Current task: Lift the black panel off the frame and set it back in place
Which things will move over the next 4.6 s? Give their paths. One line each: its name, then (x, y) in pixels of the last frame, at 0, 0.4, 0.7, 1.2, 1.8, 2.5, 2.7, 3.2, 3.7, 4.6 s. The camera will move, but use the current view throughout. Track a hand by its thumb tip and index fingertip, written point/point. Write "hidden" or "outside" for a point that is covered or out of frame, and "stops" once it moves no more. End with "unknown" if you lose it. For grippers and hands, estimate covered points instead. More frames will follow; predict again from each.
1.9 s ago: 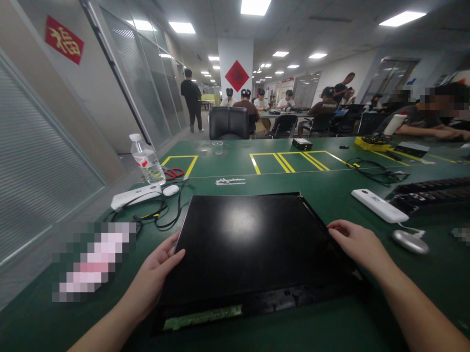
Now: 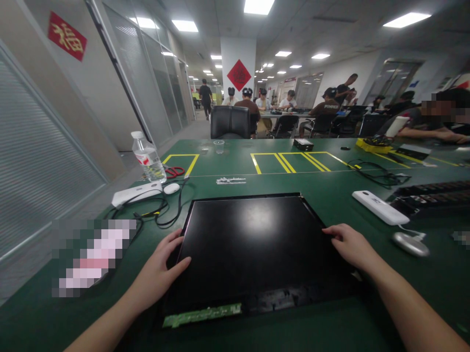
left hand: (193, 255)/(192, 241) (188, 256)/(190, 240) (188, 256)/(190, 240) (179, 301)/(198, 279) (176, 303)/(197, 295) (182, 269)/(190, 257) (180, 257)/(172, 260) (177, 252)/(175, 261) (178, 247)/(160, 259) (187, 247)/(179, 233)

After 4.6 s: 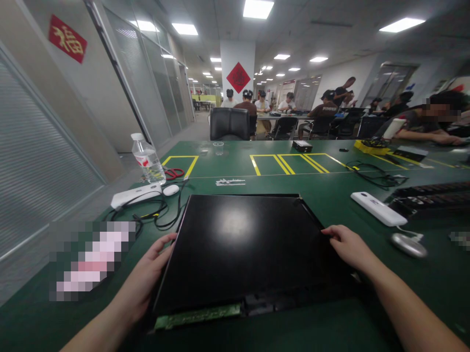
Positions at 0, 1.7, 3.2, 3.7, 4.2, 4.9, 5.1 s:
black flat display panel: (248, 243) (250, 234) hidden (365, 203) (363, 201) stops
left hand: (187, 249)/(179, 234) (179, 245)/(177, 224) (203, 307)/(216, 261) (203, 310)/(216, 262) outside/(228, 278) unknown
right hand: (334, 239)/(320, 235) (327, 223)/(324, 226) unknown

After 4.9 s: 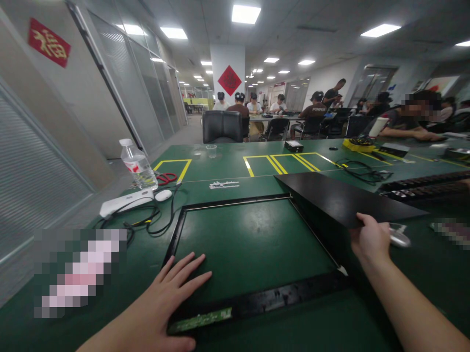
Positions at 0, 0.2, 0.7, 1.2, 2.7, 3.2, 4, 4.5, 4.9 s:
black flat display panel: (344, 198) (344, 198) (337, 197) (308, 202) (227, 242) (233, 244) (242, 244) stops
right hand: (355, 213)/(371, 216) (354, 213)/(371, 216) (348, 211)/(365, 216) (347, 216)/(350, 211) (322, 223)/(316, 215) (321, 222)/(321, 218) (319, 224)/(320, 222) (318, 227)/(317, 225) (316, 228)/(316, 227)

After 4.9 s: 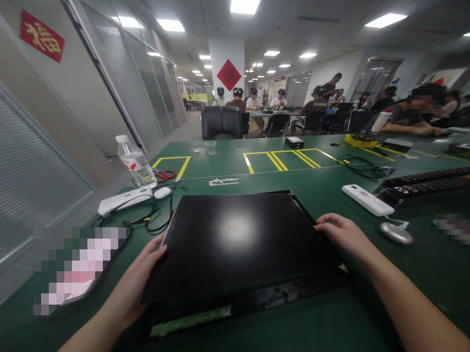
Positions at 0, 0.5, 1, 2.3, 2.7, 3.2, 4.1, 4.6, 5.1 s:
left hand: (172, 247)/(173, 231) (177, 249)/(176, 232) (178, 251)/(175, 233) (171, 248)/(173, 237) (176, 257)/(176, 249) (176, 258)/(175, 252) (179, 296)/(190, 273) (179, 287)/(190, 270) (171, 262)/(163, 263)
right hand: (317, 225)/(317, 224) (316, 229)/(314, 229) (315, 232)/(312, 233) (317, 231)/(314, 233) (317, 228)/(314, 232) (316, 227)/(317, 231) (317, 226)/(317, 232) (319, 223)/(317, 227) (321, 227)/(320, 229)

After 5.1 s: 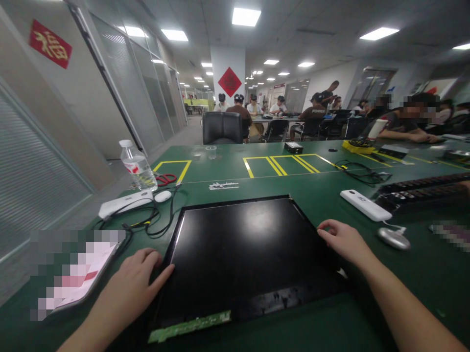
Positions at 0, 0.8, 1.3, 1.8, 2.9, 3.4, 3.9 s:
left hand: (172, 266)/(165, 267) (166, 258)/(165, 267) (167, 247)/(155, 263) (171, 249)/(157, 253) (176, 251)/(173, 244) (174, 253)/(174, 244) (174, 262)/(171, 233)

